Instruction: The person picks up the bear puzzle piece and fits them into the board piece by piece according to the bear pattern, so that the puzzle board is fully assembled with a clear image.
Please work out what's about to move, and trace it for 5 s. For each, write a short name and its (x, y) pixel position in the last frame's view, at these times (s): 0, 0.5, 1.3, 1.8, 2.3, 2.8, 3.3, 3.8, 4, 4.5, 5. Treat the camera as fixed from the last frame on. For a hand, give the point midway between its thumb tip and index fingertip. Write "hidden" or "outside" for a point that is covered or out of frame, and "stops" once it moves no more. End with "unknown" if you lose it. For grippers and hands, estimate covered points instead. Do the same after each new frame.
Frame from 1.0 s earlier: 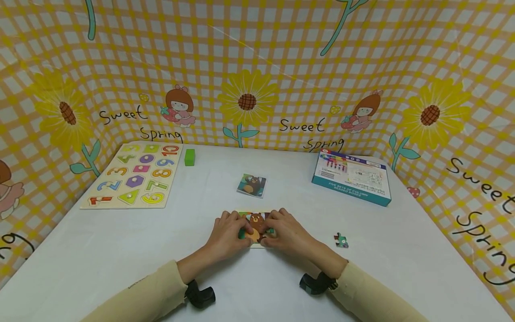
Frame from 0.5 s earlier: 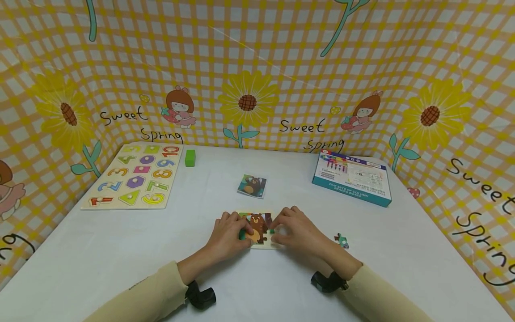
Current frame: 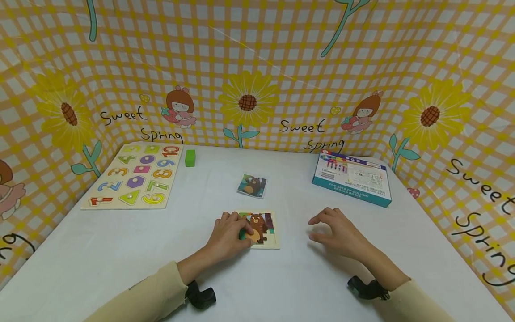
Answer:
teal and brown jigsaw piece: (342, 240) (341, 239) (342, 241) (342, 241) (323, 236) (293, 235) (277, 237) (272, 238) stops
left hand: (265, 237) (265, 237) (265, 237) (264, 237) (265, 237) (265, 237) (265, 237) (265, 237) (265, 237) (265, 237) (276, 237)
right hand: (322, 230) (347, 238) (355, 243) (355, 243) (338, 236) (310, 235) (294, 237) (287, 238) stops

